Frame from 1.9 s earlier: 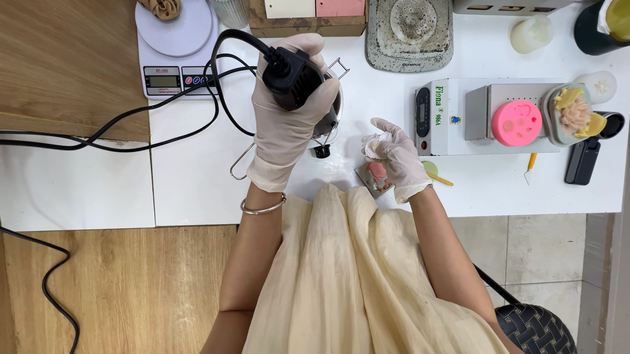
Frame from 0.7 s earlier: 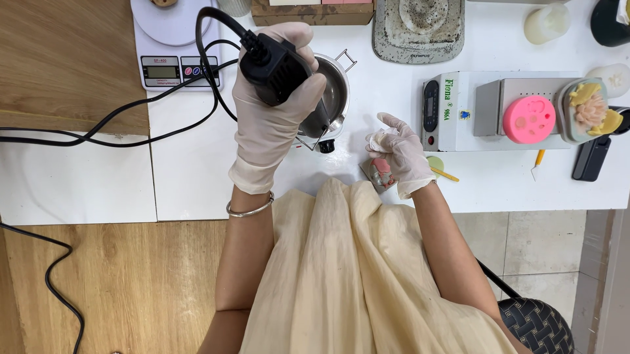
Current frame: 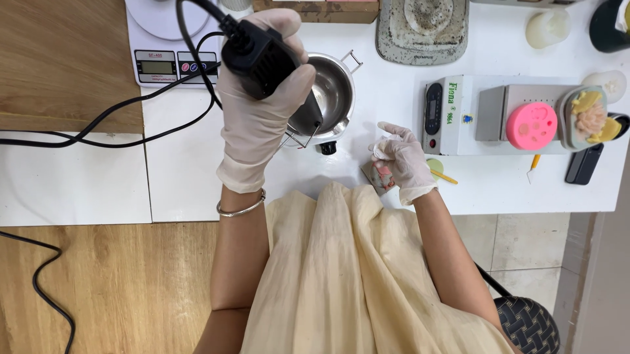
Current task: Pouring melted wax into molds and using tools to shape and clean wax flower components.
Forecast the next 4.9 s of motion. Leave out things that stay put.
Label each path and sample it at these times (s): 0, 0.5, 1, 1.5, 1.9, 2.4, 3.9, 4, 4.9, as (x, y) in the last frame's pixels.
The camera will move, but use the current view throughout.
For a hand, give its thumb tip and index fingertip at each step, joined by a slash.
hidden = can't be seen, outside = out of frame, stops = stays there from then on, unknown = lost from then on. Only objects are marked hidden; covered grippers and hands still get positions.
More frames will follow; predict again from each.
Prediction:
black heat gun with red nozzle: (270, 73) (246, 39) (242, 34) (237, 62) (247, 90) (260, 107) (298, 136) (294, 134) (277, 106)
crumpled white tissue: (382, 149) (376, 147) (372, 144) (372, 145) (373, 138) (372, 144) (376, 148) (376, 148) (372, 103)
left hand: (317, 71)/(289, 33) (282, 36)/outside (267, 21)/outside (235, 54)/(219, 40) (246, 95)/(228, 76) (271, 122)/(237, 95) (320, 172)/(311, 163) (311, 170)/(298, 157) (276, 127)/(246, 86)
right hand: (381, 144)/(383, 126) (377, 148)/(372, 130) (375, 145)/(368, 129) (374, 144)/(369, 128) (372, 134)/(378, 116) (373, 138)/(379, 121) (376, 145)/(381, 127) (375, 145)/(381, 127) (372, 106)/(379, 74)

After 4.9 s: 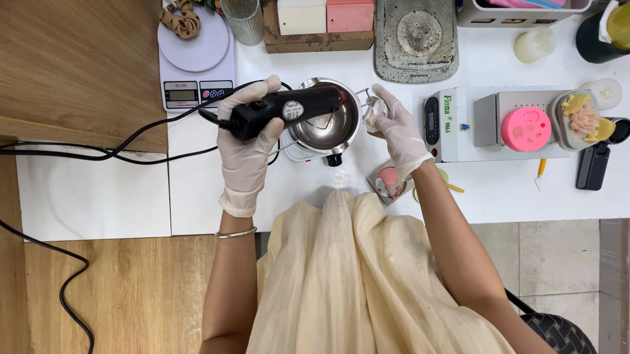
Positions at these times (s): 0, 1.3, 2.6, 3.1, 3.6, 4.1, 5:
black heat gun with red nozzle: (285, 108) (271, 94) (335, 68) (319, 55) (304, 56) (295, 57) (293, 49)
left hand: (285, 126)/(260, 93) (281, 100)/(252, 74) (376, 29)/(358, 19) (339, 4)/outside outside/(290, 1) outside/(275, 12) (287, 2)/(282, 1)
right hand: (373, 118)/(378, 90) (369, 115)/(369, 90) stops

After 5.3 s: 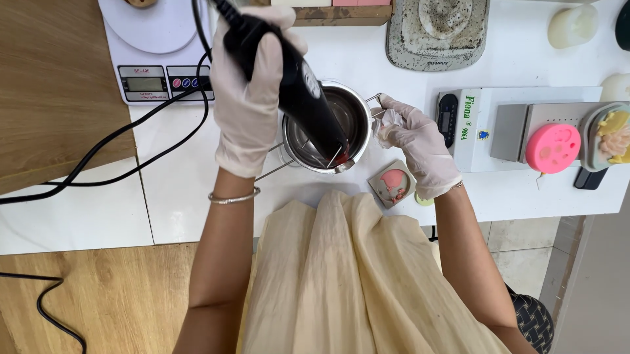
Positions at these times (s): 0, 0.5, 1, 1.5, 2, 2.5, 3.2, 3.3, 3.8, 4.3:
black heat gun with red nozzle: (291, 87) (288, 146) (279, 162) (277, 161) (279, 162) (290, 157) (304, 142) (303, 140) (305, 137) (296, 136)
crumpled white tissue: (388, 125) (399, 129) (361, 171) (343, 178) (340, 174) (416, 169) (451, 160) stops
left hand: (276, 36)/(279, 34) (266, 137)/(263, 94) (249, 153)/(243, 108) (238, 143)/(237, 100) (240, 143)/(238, 99) (255, 139)/(253, 96) (271, 123)/(262, 85) (272, 122)/(262, 83) (274, 119)/(266, 79) (259, 125)/(244, 87)
right hand: (384, 130)/(382, 100) (391, 130)/(399, 101) (358, 173)/(367, 157) (350, 177)/(343, 161) (348, 182)/(338, 170) (396, 171)/(408, 165) (454, 152)/(453, 151) (456, 154)/(456, 152) (451, 157)/(446, 154) (457, 154)/(442, 148)

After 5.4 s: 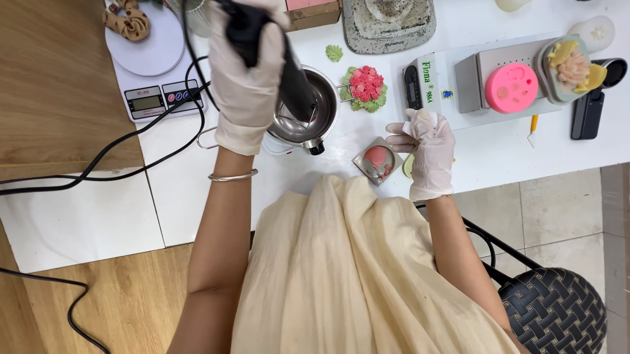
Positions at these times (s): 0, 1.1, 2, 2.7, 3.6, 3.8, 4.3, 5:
black heat gun with red nozzle: (281, 64) (152, 180) (183, 180) stops
steel melting pot with wire handle: (299, 106) (299, 106) (299, 106) (306, 101) (308, 122) (309, 106) (322, 96) (307, 94)
crumpled white tissue: (420, 123) (382, 119) (405, 100) (311, 87) (322, 104) (316, 124) (333, 130) (309, 112)
left hand: (284, 29)/(273, 16) (166, 174)/(154, 158) (225, 241)/(222, 221) (293, 165)/(288, 173) (295, 190)/(287, 190) (291, 189)/(286, 184) (302, 171)/(298, 167) (284, 184)/(290, 170)
right hand: (423, 111)/(412, 113) (373, 115)/(381, 105) (411, 96)/(415, 89) (304, 90)/(311, 83) (322, 124)/(314, 116) (312, 132)/(305, 129) (337, 121)/(334, 115) (315, 127)/(299, 114)

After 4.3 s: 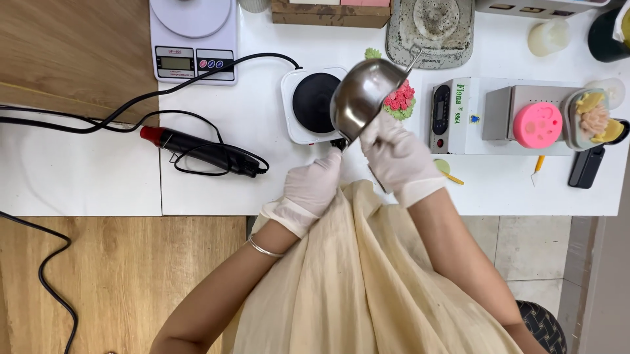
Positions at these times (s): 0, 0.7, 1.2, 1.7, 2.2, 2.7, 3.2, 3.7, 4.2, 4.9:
steel melting pot with wire handle: (367, 96) (359, 90) (369, 90) (355, 107) (312, 63) (372, 86) (331, 89) (339, 132) (342, 123) (333, 103)
crumpled white tissue: (374, 131) (362, 107) (364, 117) (349, 142) (389, 120) (358, 132) (316, 116) (332, 105) (324, 99) (340, 61)
left hand: (333, 165)/(329, 160) (318, 174)/(327, 161) (333, 171)/(344, 158) (324, 179)/(324, 166) (295, 164)/(308, 146) (320, 175)/(336, 163) (313, 182)/(319, 168) (316, 196)/(311, 194) (326, 193)/(326, 189) (319, 182)/(317, 169)
right hand: (380, 123)/(379, 117) (363, 124)/(352, 108) (379, 145)/(360, 114) (361, 153)/(345, 145) (384, 139)/(381, 131) (364, 143)/(360, 131) (319, 121)/(321, 109) (340, 121)/(334, 105) (321, 116)/(320, 103) (350, 58)/(354, 51)

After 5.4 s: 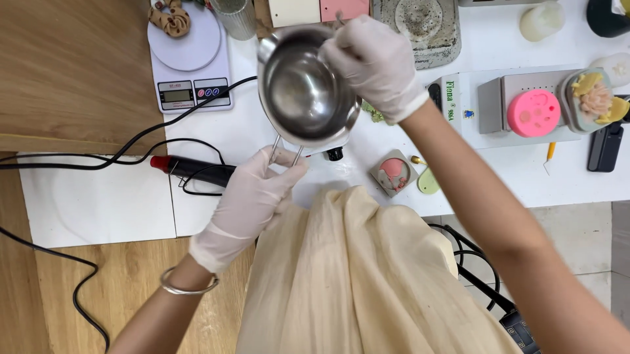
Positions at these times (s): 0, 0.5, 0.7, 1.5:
steel melting pot with wire handle: (309, 87) (293, 79) (286, 72) (344, 124)
crumpled white tissue: (329, 53) (321, 109) (303, 129) hidden
left hand: (304, 167)/(301, 170) (299, 176)/(307, 157) (303, 163)/(304, 147) (340, 189)/(333, 192)
right hand: (319, 56)/(334, 57) (319, 97)/(327, 113) (306, 118)/(306, 130) (336, 120)/(334, 115)

